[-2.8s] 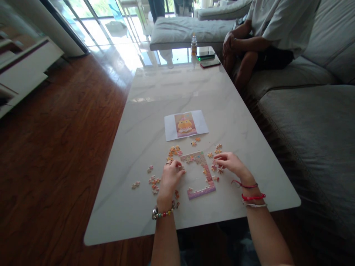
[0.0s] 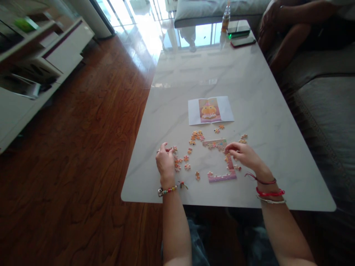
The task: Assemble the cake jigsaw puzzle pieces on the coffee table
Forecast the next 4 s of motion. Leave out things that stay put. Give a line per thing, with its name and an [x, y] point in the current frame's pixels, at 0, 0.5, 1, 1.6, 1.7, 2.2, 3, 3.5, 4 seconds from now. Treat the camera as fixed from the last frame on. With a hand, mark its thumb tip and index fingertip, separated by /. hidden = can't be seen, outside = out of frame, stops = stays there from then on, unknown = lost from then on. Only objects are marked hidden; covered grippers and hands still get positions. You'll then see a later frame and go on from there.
left hand: [172, 149]/[168, 143] [168, 140]/[167, 133] [178, 137]/[179, 131] [171, 157]/[172, 151] [169, 165]/[171, 159] [162, 185]/[165, 177] [174, 184]/[176, 176] [188, 179]/[191, 172] [189, 155]/[193, 147]
right hand: [230, 151]/[225, 151] [239, 139]/[235, 141] [234, 135]/[229, 136] [248, 152]/[243, 152] [252, 160]/[247, 161] [248, 176]/[244, 175] [244, 177]/[239, 175] [253, 173]/[248, 165] [245, 144]/[241, 136]

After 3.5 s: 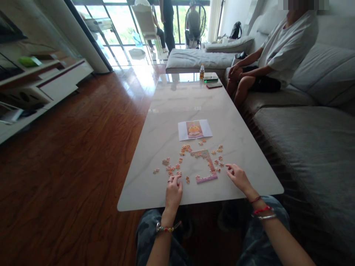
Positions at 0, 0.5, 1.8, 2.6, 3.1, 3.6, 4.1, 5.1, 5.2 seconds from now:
left hand: [180, 182]/[182, 177] [181, 160]/[183, 155] [181, 155]/[183, 150] [181, 158]/[183, 153] [189, 182]/[192, 177] [189, 182]/[192, 177] [189, 183]/[191, 178] [184, 162]/[186, 156] [183, 162]/[186, 157]
right hand: [228, 171]/[225, 167] [218, 149]/[216, 144] [218, 148]/[215, 143] [218, 150]/[215, 145] [220, 173]/[217, 168] [219, 173]/[217, 169] [219, 172]/[216, 168] [213, 152]/[210, 147] [213, 152]/[210, 147]

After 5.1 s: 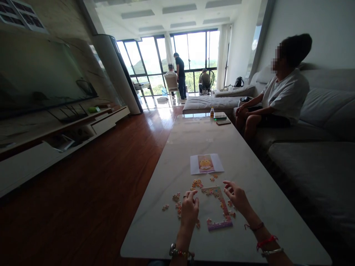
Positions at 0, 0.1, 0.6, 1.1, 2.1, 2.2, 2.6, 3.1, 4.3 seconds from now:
small orange-pink jigsaw piece: [193, 197] [193, 197] [193, 197] [193, 197] [193, 197] [193, 197] [193, 197] [200, 199] [208, 215]
left hand: [196, 198]/[198, 192] [195, 199]/[198, 193] [194, 202]/[197, 196] [194, 221]/[196, 212] [200, 224]/[199, 216] [199, 219]/[197, 213] [191, 200]/[189, 197] [202, 202]/[202, 200] [208, 221]/[208, 216]
right hand: [226, 190]/[223, 184] [226, 189]/[223, 183] [227, 191]/[224, 185] [232, 204]/[229, 197] [219, 213]/[215, 208] [220, 211]/[216, 206] [227, 211]/[225, 206] [228, 214]/[226, 208] [215, 215]/[210, 216]

